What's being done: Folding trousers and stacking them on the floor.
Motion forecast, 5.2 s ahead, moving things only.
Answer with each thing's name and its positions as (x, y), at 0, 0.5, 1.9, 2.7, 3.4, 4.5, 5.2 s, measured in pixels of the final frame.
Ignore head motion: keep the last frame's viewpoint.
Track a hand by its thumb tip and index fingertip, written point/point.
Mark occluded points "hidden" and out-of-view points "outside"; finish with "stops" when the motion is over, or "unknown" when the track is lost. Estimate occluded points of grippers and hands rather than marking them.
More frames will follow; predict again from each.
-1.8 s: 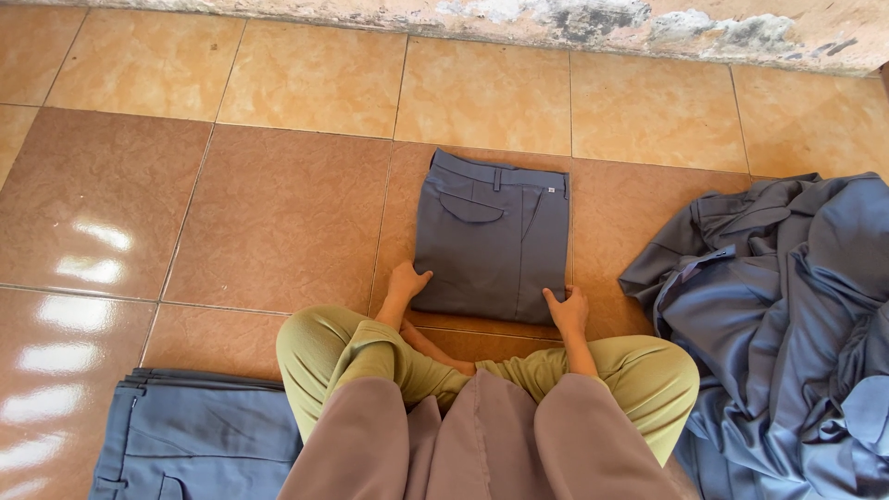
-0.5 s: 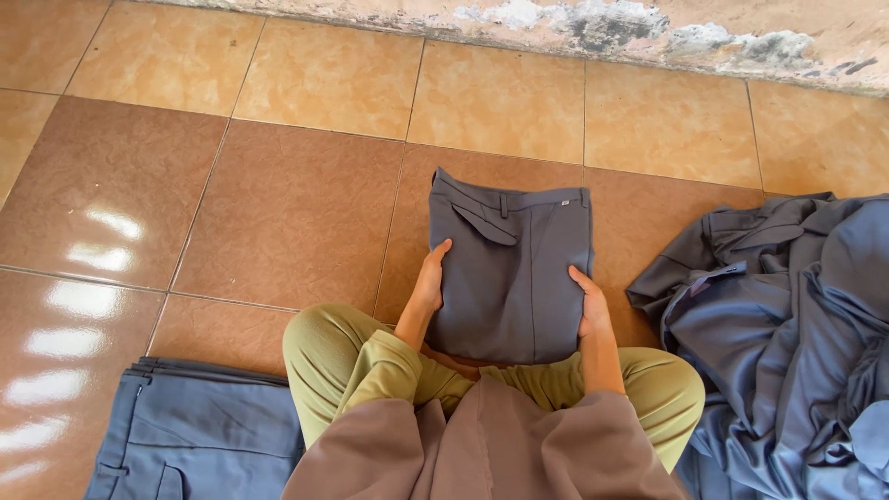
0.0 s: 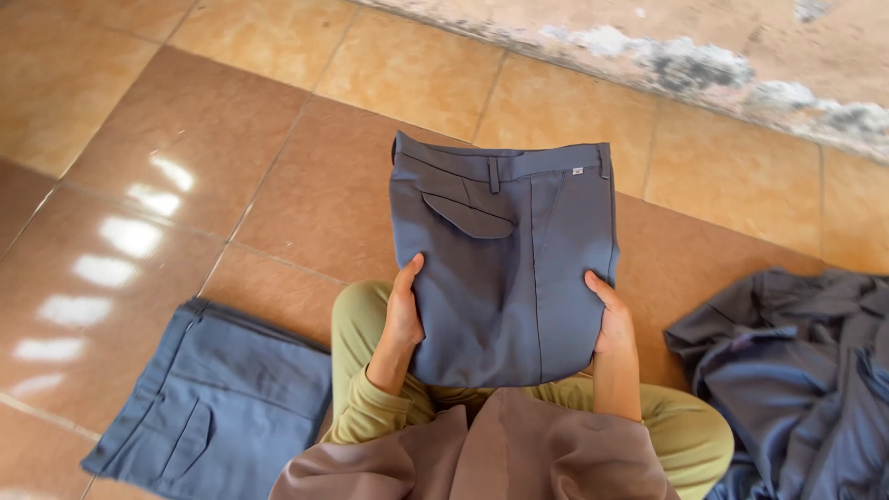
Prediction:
blue-grey trousers: (503, 264) (330, 313) (220, 413) stops
left hand: (425, 250)/(424, 252) (225, 393)/(245, 373) (191, 481)/(170, 499) (230, 416)/(187, 421) (231, 398)/(192, 398) (410, 257)/(375, 224) (664, 335)/(658, 279)
right hand: (590, 277)/(588, 267) (437, 273)/(428, 259) (294, 353)/(298, 330) (245, 398)/(221, 374) (236, 397)/(214, 367) (443, 265)/(460, 219) (681, 357)/(735, 336)

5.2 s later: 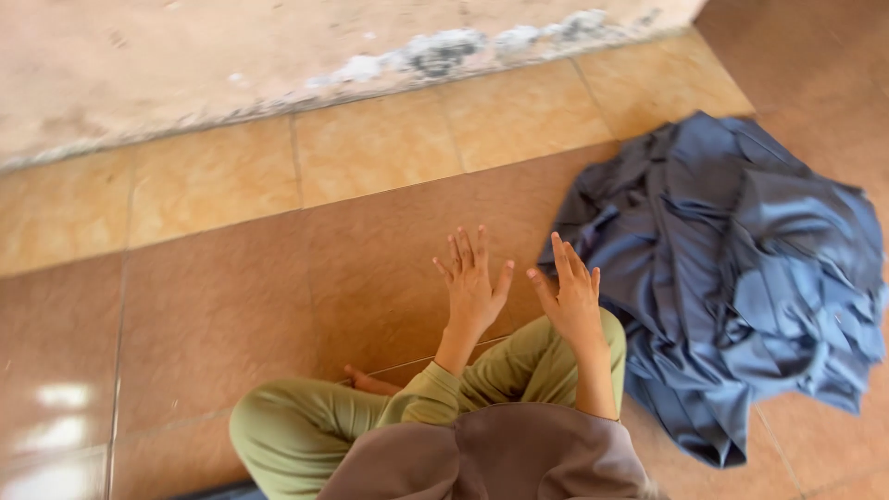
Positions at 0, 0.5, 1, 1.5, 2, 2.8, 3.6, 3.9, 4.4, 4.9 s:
blue-grey trousers: (795, 278) (795, 278) (795, 278) (804, 292) (745, 345) (702, 347) (609, 276) (497, 250) (388, 286) (399, 277)
left hand: (512, 265)/(482, 226) (681, 352)/(678, 305) (673, 361)/(659, 320) (674, 338)/(655, 316) (602, 324)/(612, 332) (619, 341)/(627, 342) (550, 285)/(544, 260) (442, 292)/(425, 264) (307, 301)/(293, 307) (381, 342)/(346, 322)
right hand: (529, 274)/(554, 234) (705, 325)/(756, 311) (735, 316)/(835, 325) (708, 344)/(720, 340) (635, 383)/(638, 385) (689, 370)/(683, 364) (622, 288)/(635, 267) (513, 258)/(521, 233) (423, 277)/(439, 252) (441, 329)/(456, 290)

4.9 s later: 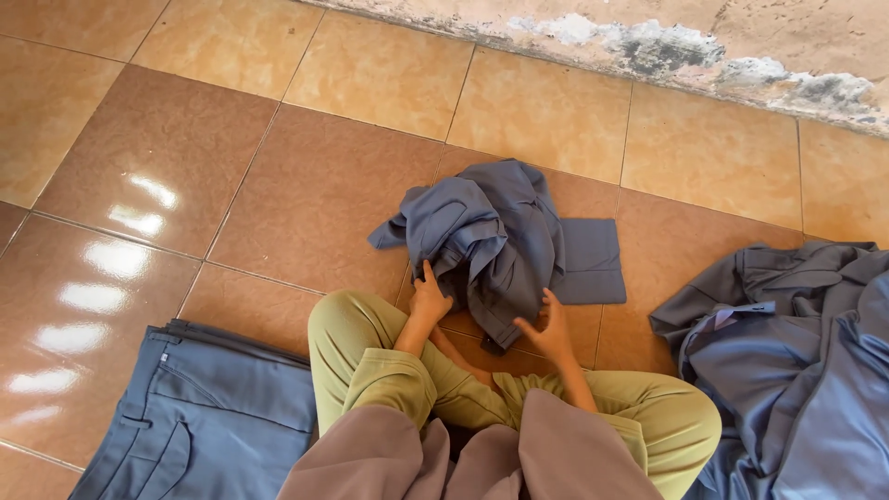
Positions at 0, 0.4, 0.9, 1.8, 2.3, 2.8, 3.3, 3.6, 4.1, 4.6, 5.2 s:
blue-grey trousers: (493, 247) (492, 242) (496, 239) (501, 245) (505, 248) (475, 236) (469, 234) (466, 237) (504, 226) (537, 242) (530, 245)
left hand: (446, 298)/(423, 263) (458, 280)/(446, 246) (427, 257)/(425, 257) (467, 220)/(464, 208) (471, 222)/(458, 218) (410, 214)/(365, 204) (400, 223)/(356, 209) (389, 233)/(351, 203) (345, 210)/(342, 179) (374, 233)/(345, 247) (450, 289)/(452, 260)
right hand: (515, 319)/(546, 289) (494, 339)/(501, 306) (608, 295)/(587, 293) (542, 217)/(549, 223) (488, 264)/(504, 218) (529, 271)/(532, 282) (502, 296)/(517, 270) (500, 309)/(513, 297) (685, 244)/(681, 242) (578, 317)/(581, 315) (579, 307)/(587, 312)

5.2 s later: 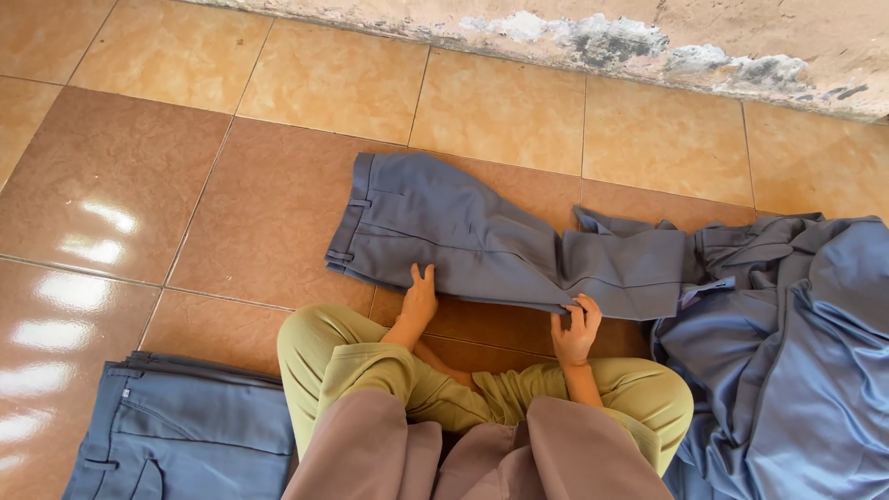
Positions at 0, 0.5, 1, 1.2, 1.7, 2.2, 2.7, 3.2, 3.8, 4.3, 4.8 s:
blue-grey trousers: (503, 247) (485, 251) (438, 246) (444, 243) (456, 238) (479, 178) (459, 237) (425, 230) (385, 237) (388, 235) (434, 243)
left hand: (429, 297)/(428, 268) (390, 235)/(391, 197) (346, 203)/(351, 172) (329, 204)/(334, 178) (342, 184)/(349, 204) (308, 192)/(303, 178) (423, 295)/(426, 249) (384, 267)/(391, 242) (406, 294)/(407, 268) (414, 300)/(413, 272) (461, 299)/(464, 298)
right hand: (555, 304)/(564, 308) (540, 310)/(547, 307) (566, 303)/(570, 297) (562, 308)/(562, 293) (626, 258)/(628, 256) (676, 260)/(670, 245) (577, 313)/(583, 296) (572, 309)/(576, 295) (575, 293)/(585, 283) (607, 294)/(613, 296) (672, 313)/(686, 317)

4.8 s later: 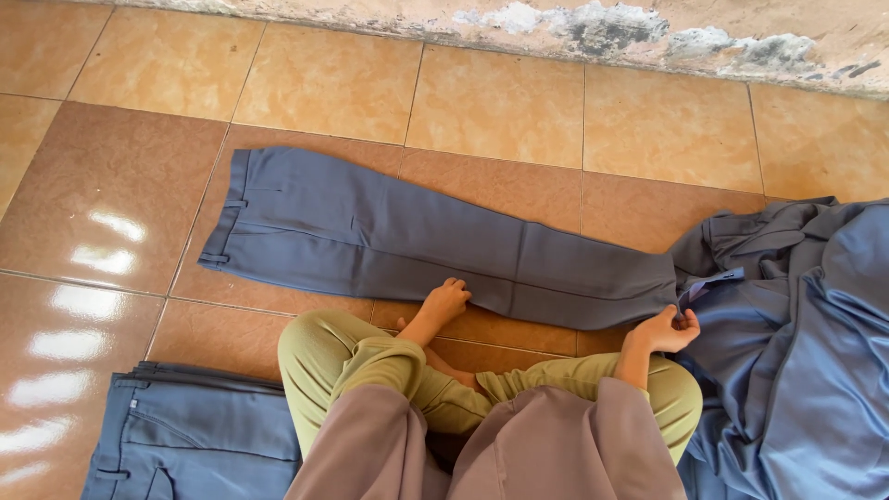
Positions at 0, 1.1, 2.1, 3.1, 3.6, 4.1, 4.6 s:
blue-grey trousers: (431, 243) (386, 236) (369, 234) (523, 262) (495, 258) (471, 256) (458, 249)
left hand: (461, 299)/(464, 297) (457, 282)/(452, 272) (402, 263)/(376, 259) (450, 280)/(443, 259) (453, 284)/(447, 268) (459, 268)/(453, 272) (408, 252)/(402, 248)
right hand: (676, 307)/(691, 310) (492, 304)/(501, 293) (514, 303)/(529, 289) (689, 300)/(698, 302) (580, 282)/(590, 275) (458, 292)/(461, 284) (494, 290)/(505, 278)

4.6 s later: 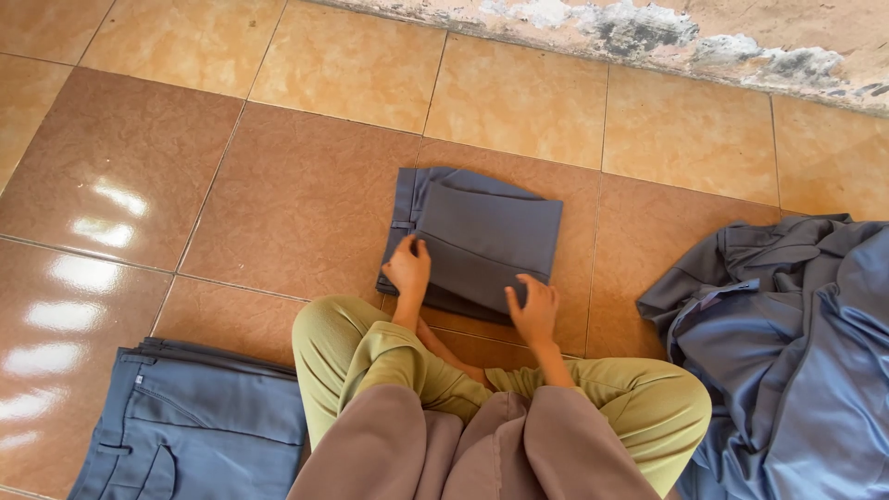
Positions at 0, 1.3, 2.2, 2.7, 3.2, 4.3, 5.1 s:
blue-grey trousers: (472, 243) (506, 233) (508, 235) (504, 239) (503, 238) (501, 238) (509, 243)
left hand: (421, 243)/(416, 238) (455, 280)/(433, 265) (468, 270)/(463, 255) (464, 278)/(444, 267) (460, 267)/(449, 256) (447, 262)/(437, 254) (483, 325)/(490, 268)
right hand: (506, 287)/(518, 275) (551, 290)/(568, 282) (534, 295)/(555, 285) (528, 306)/(533, 297) (528, 300)/(530, 292) (524, 297)/(534, 290) (552, 290)/(563, 272)

